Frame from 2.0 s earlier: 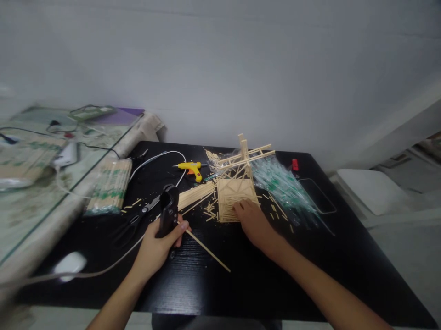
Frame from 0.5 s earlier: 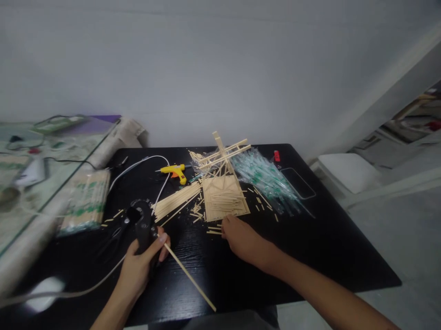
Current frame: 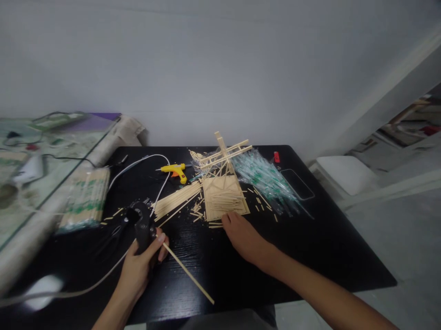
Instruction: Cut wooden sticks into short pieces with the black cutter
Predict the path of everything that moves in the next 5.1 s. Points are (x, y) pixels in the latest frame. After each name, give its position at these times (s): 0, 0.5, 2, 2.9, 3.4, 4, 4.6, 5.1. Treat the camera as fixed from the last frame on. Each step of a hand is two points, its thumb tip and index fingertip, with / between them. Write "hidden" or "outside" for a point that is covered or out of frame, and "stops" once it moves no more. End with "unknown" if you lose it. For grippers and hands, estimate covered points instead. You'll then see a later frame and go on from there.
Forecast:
black cutter: (142, 226) (143, 226) (212, 200) (230, 211) (224, 210) (191, 218) (204, 227) (206, 228)
long wooden stick: (186, 270) (185, 277) (215, 232) (215, 226) (213, 226) (216, 223) hidden hidden
left hand: (166, 233)/(163, 237) (167, 234)/(164, 240) (207, 209)/(208, 204) (210, 216)/(221, 207) (210, 216)/(219, 208) (189, 227)/(191, 214) (190, 235)/(192, 219) (184, 234)/(191, 226)
right hand: (233, 226)/(224, 228) (232, 226)/(224, 229) (216, 234)/(214, 234) (214, 227)/(213, 227) (213, 229)/(212, 228) (214, 230)/(211, 214) (219, 228)/(212, 210) (219, 227)/(211, 215)

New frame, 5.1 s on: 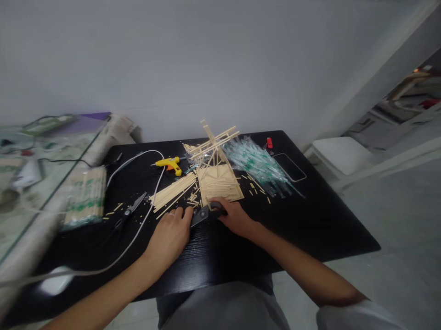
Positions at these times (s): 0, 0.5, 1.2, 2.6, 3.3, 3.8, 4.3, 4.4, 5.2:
black cutter: (203, 214) (201, 214) (195, 173) (191, 177) (204, 175) (205, 175) (149, 130) (137, 133) (146, 136)
long wooden stick: hidden hidden (200, 153) (174, 146) (202, 159) (205, 162) (196, 147) (188, 154) (178, 171)
short wooden stick piece: hidden hidden hidden hidden hidden hidden (211, 200) (208, 207) (210, 177)
left hand: (182, 222)/(189, 215) (181, 220)/(187, 212) (199, 176)/(190, 184) (187, 183)/(189, 177) (195, 179)/(188, 186) (198, 179)/(186, 190) (152, 146)/(159, 168) (154, 148)/(163, 162) (169, 155)/(167, 160)
right hand: (215, 213)/(207, 203) (215, 215)/(211, 200) (216, 180)/(210, 174) (202, 180)/(206, 192) (208, 185)/(198, 159) (210, 190)/(196, 161) (204, 193)/(192, 165) (200, 199)/(188, 173) (215, 190)/(214, 189)

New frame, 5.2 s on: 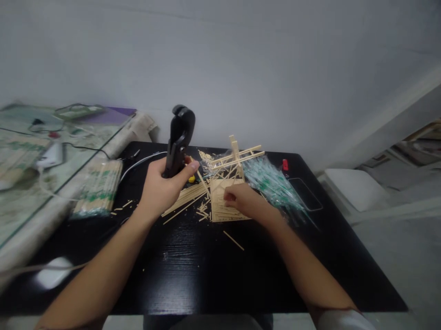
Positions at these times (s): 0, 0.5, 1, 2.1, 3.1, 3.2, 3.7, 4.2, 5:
black cutter: (179, 141) (183, 141) (187, 145) (177, 140) (204, 164) (209, 171) (224, 202) (224, 203) (205, 193)
long wooden stick: (202, 181) (202, 180) (203, 184) (203, 187) (224, 184) (231, 178) (231, 173) (229, 173) (222, 227)
short wooden stick: (234, 240) (234, 240) (234, 240) (214, 200) (227, 196) (232, 191) hidden hidden hidden
left hand: (197, 163)/(192, 167) (199, 164)/(195, 168) (200, 166)/(195, 170) (196, 164)/(192, 170) (217, 183)/(211, 178) (221, 195)/(215, 180) (217, 206)/(224, 192) (207, 201)/(222, 191) (213, 207)/(210, 204)
right hand: (228, 204)/(227, 202) (230, 198)/(226, 196) (226, 211)/(225, 207) (211, 203)/(210, 198) (223, 189)/(220, 186) (227, 183)/(225, 180) (225, 182)/(224, 179) (224, 185)/(223, 181) (220, 229)/(220, 232)

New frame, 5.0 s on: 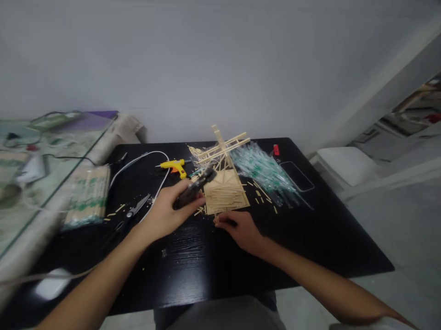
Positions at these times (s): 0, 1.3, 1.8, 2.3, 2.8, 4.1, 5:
black cutter: (194, 188) (206, 219) (207, 218) (193, 219) (197, 226) (201, 229) (197, 222)
left hand: (203, 200)/(200, 198) (218, 226)/(211, 226) (218, 227)/(214, 225) (194, 228)/(192, 223) (183, 233)/(186, 223) (187, 236)/(187, 233) (184, 228)/(186, 224)

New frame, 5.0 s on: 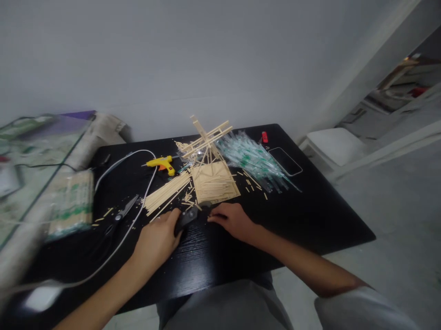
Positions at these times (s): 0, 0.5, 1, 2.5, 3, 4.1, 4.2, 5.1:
black cutter: (189, 217) (185, 198) (191, 206) (170, 194) (174, 197) (185, 204) stops
long wooden stick: (209, 213) (210, 212) (206, 218) (201, 210) stops
left hand: (176, 224)/(178, 221) (187, 203)/(184, 204) (187, 207)/(180, 220) (163, 196)/(163, 215) (172, 199)/(168, 213) (180, 208)/(173, 203) stops
right hand: (209, 218)/(210, 219) (218, 210)/(215, 209) (198, 215)/(201, 213) (197, 211)/(194, 199) (191, 207)/(192, 200) (190, 204)/(191, 202) stops

